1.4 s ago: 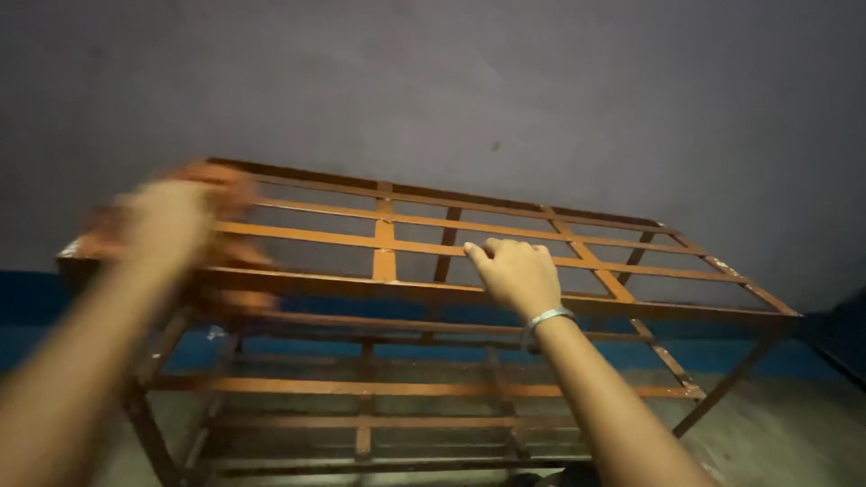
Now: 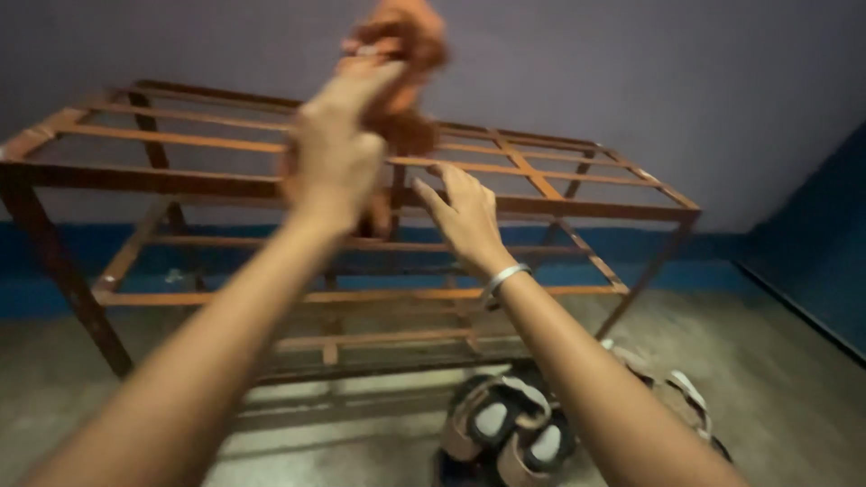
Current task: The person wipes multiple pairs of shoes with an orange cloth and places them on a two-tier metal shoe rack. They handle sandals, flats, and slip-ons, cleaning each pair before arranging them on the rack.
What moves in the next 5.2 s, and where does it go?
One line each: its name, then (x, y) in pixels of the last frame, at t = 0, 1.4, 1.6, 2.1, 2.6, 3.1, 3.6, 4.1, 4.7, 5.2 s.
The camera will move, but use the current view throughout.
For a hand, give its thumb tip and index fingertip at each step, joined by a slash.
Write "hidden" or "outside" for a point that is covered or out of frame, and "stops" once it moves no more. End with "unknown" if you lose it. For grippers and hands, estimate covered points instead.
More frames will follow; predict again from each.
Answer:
orange cloth: (386, 95) (590, 374) (560, 363) (491, 376) (418, 442) (373, 476) (384, 450) (389, 455) (392, 429) (397, 472)
black sandal with white strap and heel patch: (498, 410) (539, 419) (531, 396) (464, 410) (382, 459) (393, 456) outside outside stops
left hand: (343, 133)/(390, 60) (530, 368)/(531, 372) (529, 351)/(537, 345) (457, 363)/(465, 386) outside/(389, 473) outside/(348, 478) outside/(344, 479) outside/(350, 480) outside/(348, 477) outside/(348, 476)
right hand: (418, 185)/(431, 165) (608, 364)/(612, 350) (568, 366)/(573, 338) (505, 386)/(510, 371) (415, 431)/(437, 388) outside/(365, 456) (386, 474)/(395, 441) (410, 457)/(409, 446) (407, 446)/(404, 425) (405, 481)/(412, 465)

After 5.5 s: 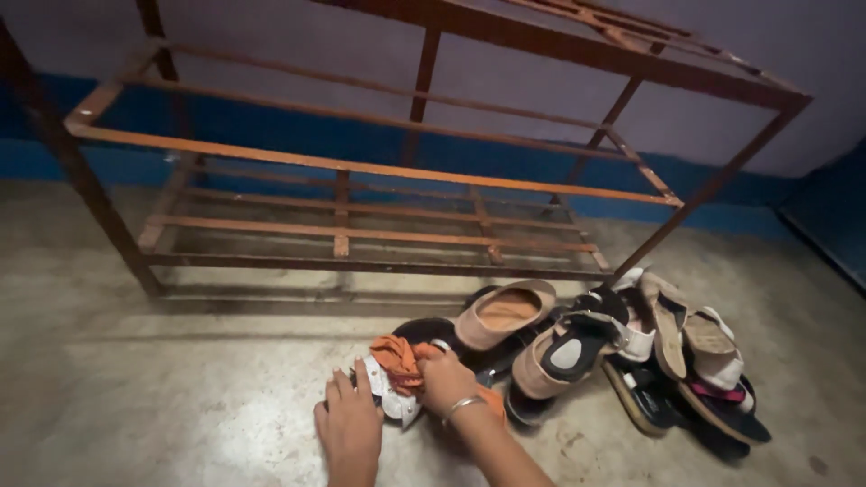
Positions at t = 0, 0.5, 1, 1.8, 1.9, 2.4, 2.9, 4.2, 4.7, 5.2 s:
orange cloth: (406, 365) (412, 256) outside outside outside outside outside (621, 312) (457, 293) (420, 285)
black sandal with white strap and heel patch: (394, 384) (349, 273) outside outside outside outside outside stops
black sandal with white strap and heel patch: (575, 341) (575, 341) (575, 341) hidden hidden hidden hidden (595, 322) (453, 250) (367, 291)
left hand: (381, 410)/(355, 355) (325, 283)/(294, 242) unknown
right hand: (417, 383)/(416, 353) (454, 258)/(455, 249) outside outside outside outside (499, 75)/outside (618, 303)/(632, 282) (455, 271)/(459, 236) (417, 262)/(408, 235)

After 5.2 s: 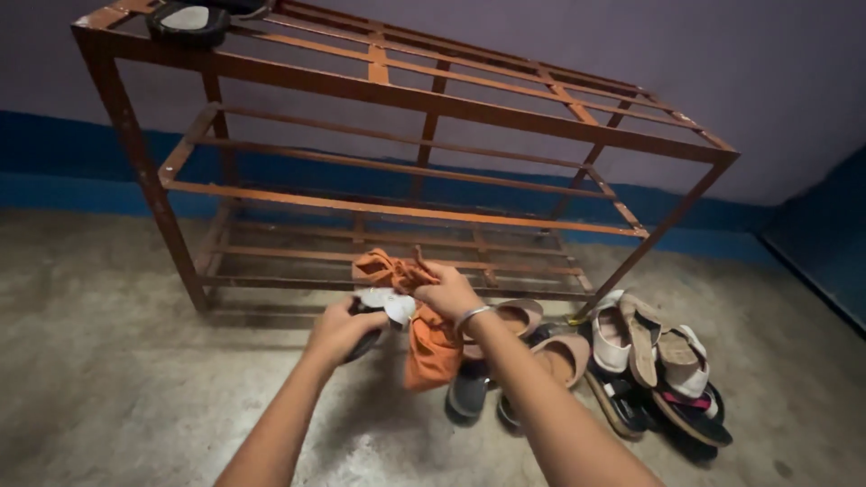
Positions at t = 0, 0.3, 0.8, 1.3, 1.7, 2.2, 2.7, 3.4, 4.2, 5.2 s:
orange cloth: (419, 311) (426, 317) (497, 258) (605, 25) (422, 25) (398, 44) (394, 46) (449, 57) (516, 322) (486, 335)
black sandal with white strap and heel patch: (376, 317) (400, 319) (421, 267) (426, 32) outside outside (299, 4) (296, 21) stops
beige flat shoe: (511, 321) (511, 321) (511, 321) (511, 321) (511, 321) (511, 321) (511, 321) (511, 321) (483, 317) (469, 311)
left hand: (390, 329)/(376, 307) (404, 298)/(416, 318) (441, 268)/(427, 286) outside/(419, 25) outside (355, 15)/outside (342, 16)/(289, 6) (399, 74)/(404, 47) (503, 332)/(493, 328) (461, 341)/(463, 331)
right hand: (416, 293)/(409, 270) (431, 288)/(436, 263) (500, 234)/(503, 208) outside outside (420, 26)/(429, 3) (425, 31)/(432, 13) (472, 85)/(464, 47) (532, 315)/(541, 298) (480, 291)/(489, 279)

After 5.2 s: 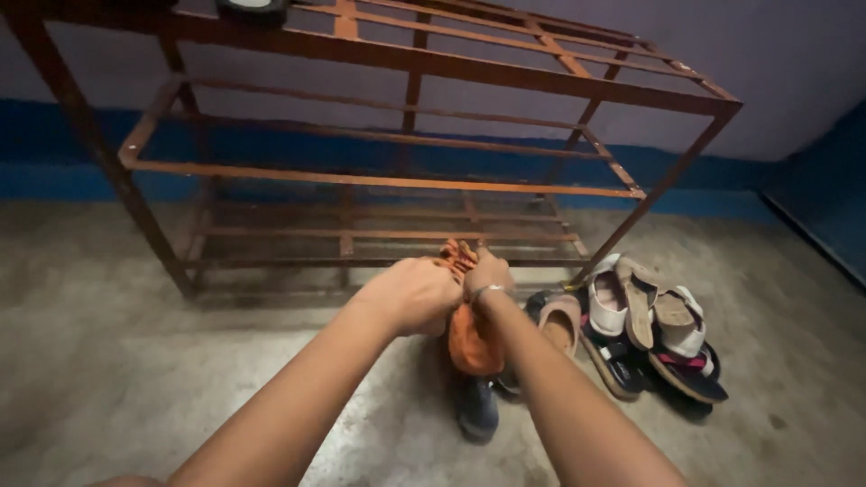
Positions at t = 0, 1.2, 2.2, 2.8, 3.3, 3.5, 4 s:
orange cloth: (468, 311) outside outside outside (561, 165) (582, 248) (559, 336)
beige flat shoe: (444, 291) outside outside outside outside stops
beige flat shoe: (558, 326) (558, 326) (558, 326) (558, 326) (558, 326) (558, 326) (536, 326)
left hand: (435, 323)/(438, 313) outside outside outside (503, 170)/(505, 163) (517, 259)/(522, 234) (533, 325)/(526, 323)
right hand: (461, 267)/(471, 253) outside outside outside (589, 193)/(590, 154) (602, 249)/(609, 221) (579, 319)/(586, 304)

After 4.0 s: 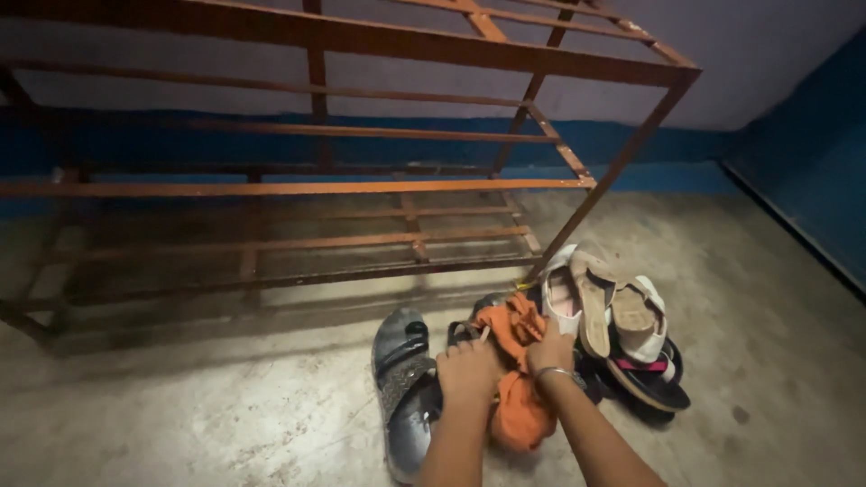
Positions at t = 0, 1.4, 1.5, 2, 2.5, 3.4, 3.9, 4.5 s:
orange cloth: (514, 358) (279, 412) (255, 364) (310, 172) outside outside outside outside
beige flat shoe: (484, 354) (255, 396) (261, 389) (243, 269) outside outside outside outside
left hand: (482, 351)/(474, 349) (263, 345)/(276, 333) (251, 324)/(266, 305) (207, 198)/(209, 184) outside outside outside outside
right hand: (535, 338)/(542, 318) (261, 371)/(231, 330) (271, 355)/(241, 317) (379, 170)/(366, 119) outside outside outside outside

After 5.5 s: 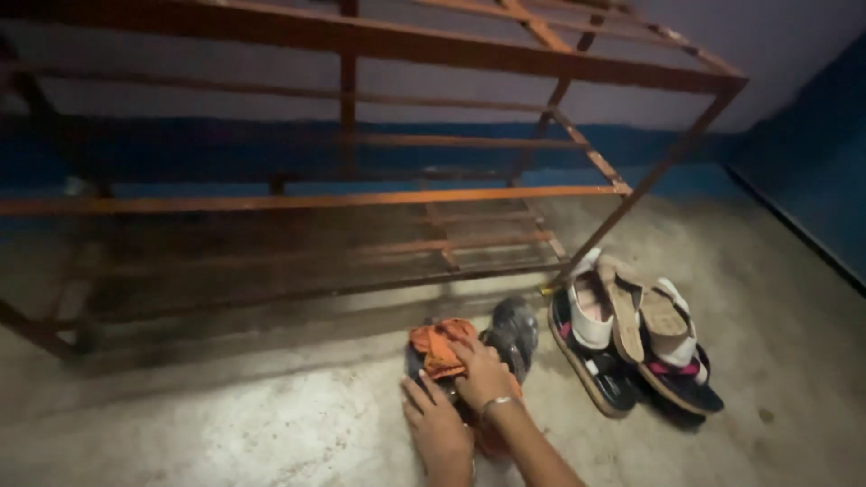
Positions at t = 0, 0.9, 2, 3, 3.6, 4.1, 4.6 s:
orange cloth: (447, 352) (414, 404) (427, 359) (470, 363) (489, 409) (497, 386) (510, 404)
dark toe-loop sandal with glittery strap: (440, 386) (387, 354) (387, 364) (361, 365) (361, 365) (361, 365) (370, 362)
dark toe-loop sandal with glittery strap: (511, 345) (511, 345) (511, 345) (511, 345) (446, 404) (444, 402) (451, 383)
left hand: (473, 430)/(426, 375) (383, 407)/(350, 357) (393, 404)/(355, 352) (419, 388)/(416, 339) (452, 423)/(418, 354) (441, 416)/(420, 346) (361, 435)/(361, 377)
right hand: (463, 381)/(448, 341) (431, 399)/(414, 384) (443, 330)/(441, 322) (488, 339)/(496, 338) (477, 358)/(481, 357) (499, 369)/(509, 347) (419, 433)/(458, 398)

